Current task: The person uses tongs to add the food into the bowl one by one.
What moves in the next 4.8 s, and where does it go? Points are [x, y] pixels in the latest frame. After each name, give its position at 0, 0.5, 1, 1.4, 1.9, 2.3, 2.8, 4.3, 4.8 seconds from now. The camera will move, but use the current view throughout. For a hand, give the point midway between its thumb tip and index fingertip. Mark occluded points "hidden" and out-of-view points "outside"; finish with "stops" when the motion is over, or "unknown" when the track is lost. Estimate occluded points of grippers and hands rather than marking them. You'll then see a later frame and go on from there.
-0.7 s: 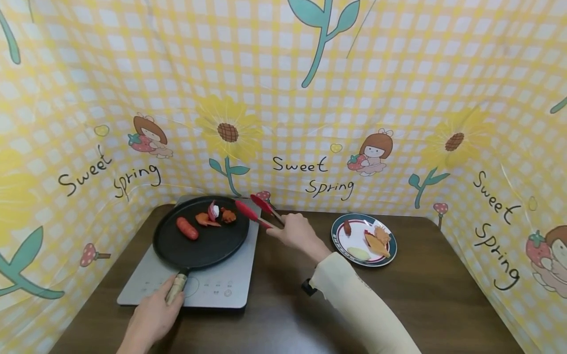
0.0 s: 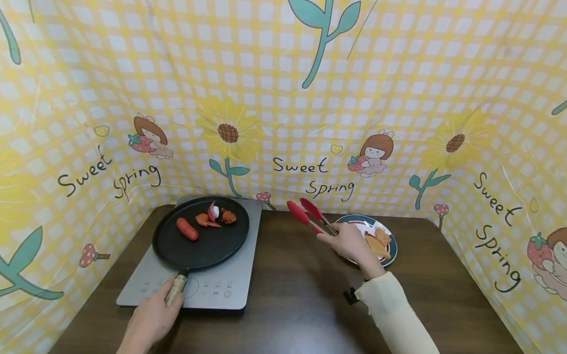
red-tipped tongs: [318, 222] [345, 227] [362, 231] [362, 238] [361, 244] [360, 243] [361, 242] [349, 237] [329, 239]
right hand: [314, 237] [338, 241] [354, 240] [352, 240] [352, 247] [353, 254] [354, 257] [340, 248] [323, 252]

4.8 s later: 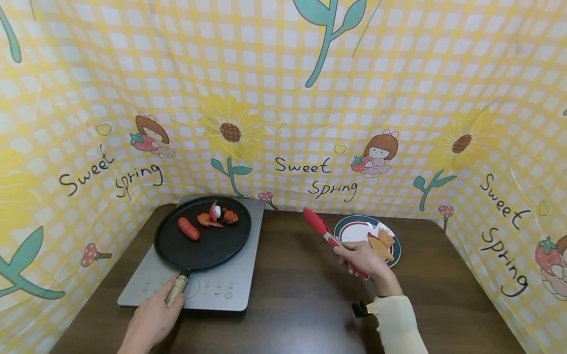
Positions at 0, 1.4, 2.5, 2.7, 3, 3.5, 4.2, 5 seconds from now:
red-tipped tongs: [331, 240] [270, 240] [239, 254] [234, 255] [228, 256] [220, 254] [213, 251] [219, 240]
right hand: [325, 253] [267, 253] [239, 264] [237, 268] [231, 267] [223, 266] [215, 263] [224, 254]

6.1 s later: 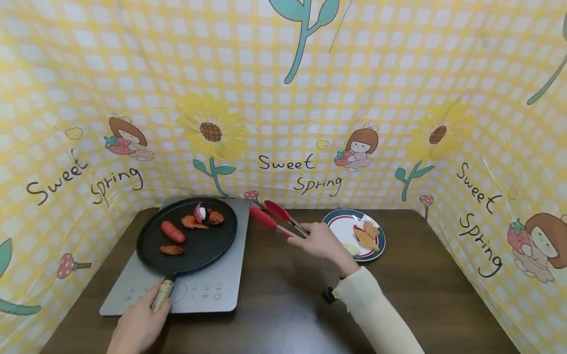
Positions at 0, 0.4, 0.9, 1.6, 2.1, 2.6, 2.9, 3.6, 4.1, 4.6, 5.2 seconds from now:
red-tipped tongs: [284, 224] [318, 227] [354, 238] [376, 245] [382, 248] [381, 250] [382, 250] [382, 249] [375, 246] [372, 247] [371, 243]
golden tapered food piece: [366, 239] [366, 239] [366, 239] [366, 239] [366, 239] [366, 239] [366, 241] [360, 238] [351, 232] [348, 228] [347, 222]
right hand: [282, 237] [313, 240] [345, 243] [370, 251] [376, 257] [376, 263] [374, 264] [374, 262] [366, 258] [362, 253] [359, 250]

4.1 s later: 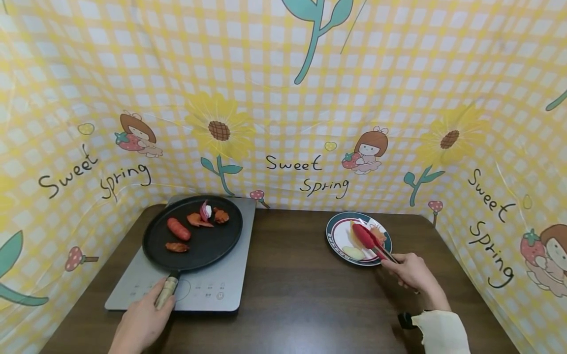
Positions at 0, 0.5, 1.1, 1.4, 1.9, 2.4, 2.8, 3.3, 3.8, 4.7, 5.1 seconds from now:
red-tipped tongs: [381, 251] [378, 252] [377, 248] [374, 246] [368, 247] [355, 243] [341, 242] [318, 240] [293, 238] [258, 242] [244, 243]
golden tapered food piece: [357, 236] [355, 231] [353, 225] [350, 223] [343, 221] [329, 219] [314, 218] [289, 217] [262, 217] [225, 225] [212, 230]
right hand: [371, 262] [367, 257] [364, 254] [361, 253] [355, 255] [343, 253] [328, 249] [306, 247] [283, 246] [250, 249] [237, 251]

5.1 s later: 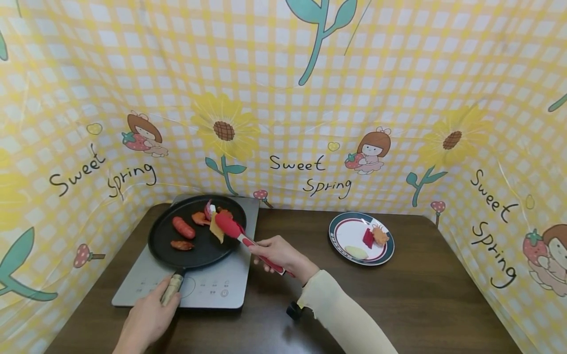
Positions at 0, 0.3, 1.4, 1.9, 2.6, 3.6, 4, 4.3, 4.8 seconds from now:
red-tipped tongs: [248, 242] [242, 243] [230, 243] [229, 239] [224, 234] [226, 224] [248, 224] [268, 223] [290, 229]
golden tapered food piece: [217, 228] [212, 229] [208, 233] [207, 231] [203, 229] [198, 227] stops
right hand: [241, 249] [235, 250] [226, 253] [223, 250] [220, 246] [224, 239] [244, 235] [263, 234] [284, 241]

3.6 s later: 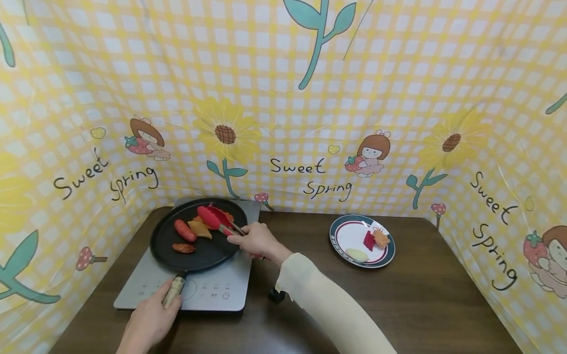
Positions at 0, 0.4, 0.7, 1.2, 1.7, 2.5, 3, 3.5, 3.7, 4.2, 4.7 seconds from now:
red-tipped tongs: [227, 226] [249, 226] [269, 225] [291, 232] [327, 237] [367, 249] [380, 255] [382, 259] [382, 259] stops
pale yellow food slice: [358, 255] [358, 255] [358, 255] [358, 255] [358, 255] [358, 255] [358, 255] [358, 255] [359, 251] [358, 244] [356, 243]
right hand: [225, 241] [245, 237] [264, 236] [285, 243] [324, 251] [363, 255] [376, 267] [382, 272] stops

